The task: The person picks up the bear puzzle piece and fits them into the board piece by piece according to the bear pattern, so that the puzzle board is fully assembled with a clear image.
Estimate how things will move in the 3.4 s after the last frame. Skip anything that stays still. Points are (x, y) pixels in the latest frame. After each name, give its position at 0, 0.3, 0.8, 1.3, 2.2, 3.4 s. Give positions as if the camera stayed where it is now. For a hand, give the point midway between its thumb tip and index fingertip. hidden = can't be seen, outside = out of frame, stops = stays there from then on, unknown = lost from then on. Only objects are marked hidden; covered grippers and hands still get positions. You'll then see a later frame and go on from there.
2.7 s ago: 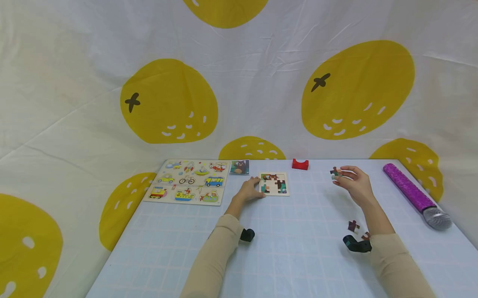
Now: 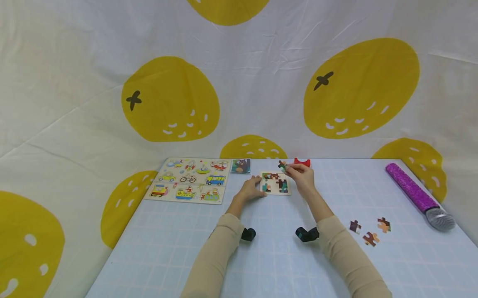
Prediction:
green and brown puzzle piece: (283, 166) (281, 167) (276, 167) (266, 181) stops
right hand: (287, 166) (284, 164) (279, 169) (270, 178) (269, 182) (269, 184)

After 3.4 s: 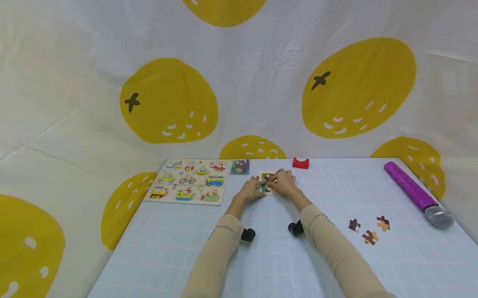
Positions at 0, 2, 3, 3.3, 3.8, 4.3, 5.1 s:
orange and dark brown puzzle piece: (383, 223) (383, 221) (316, 172) (306, 170) (294, 171) (287, 172) (273, 185)
right hand: (269, 184) (385, 222) (319, 171) (309, 169) (298, 171) (291, 170) (276, 186)

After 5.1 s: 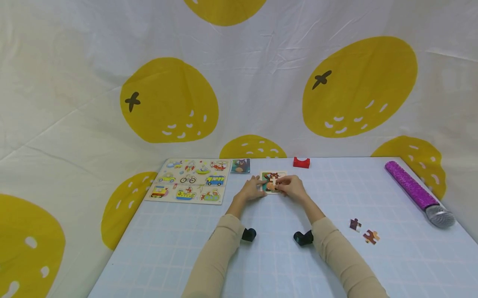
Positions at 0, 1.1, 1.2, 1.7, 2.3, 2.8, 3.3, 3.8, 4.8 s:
left hand: (266, 188) (266, 189) (266, 189) (266, 189) (266, 189) (267, 189) (275, 188) (277, 191) (272, 188)

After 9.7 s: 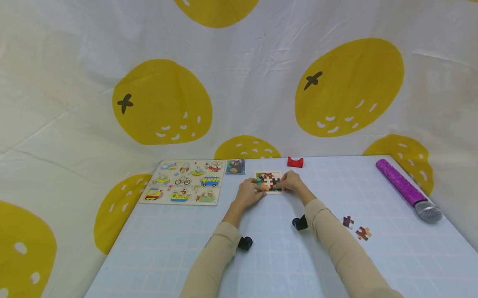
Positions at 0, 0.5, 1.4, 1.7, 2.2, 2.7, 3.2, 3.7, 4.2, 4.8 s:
dark purple corner puzzle piece: (348, 222) (348, 222) (348, 222) (348, 222) (348, 222) (348, 222) (347, 221) (340, 204) (318, 175) (302, 166)
right hand: (278, 187) (277, 187) (275, 185) (275, 187) (282, 186) (338, 198) (346, 219) (337, 207) (319, 175) (306, 165)

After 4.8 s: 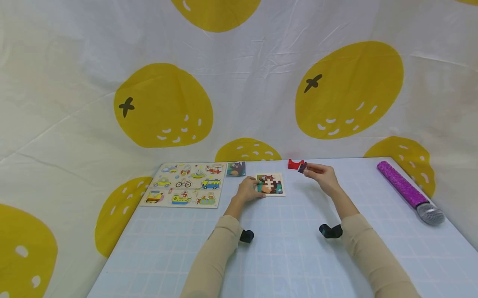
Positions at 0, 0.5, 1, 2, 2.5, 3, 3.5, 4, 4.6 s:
dark purple corner puzzle piece: (302, 168) (293, 166) (289, 165) (278, 176) stops
right hand: (306, 168) (296, 165) (292, 165) (277, 174) (277, 175) (276, 176) (274, 177) (275, 177) (278, 172)

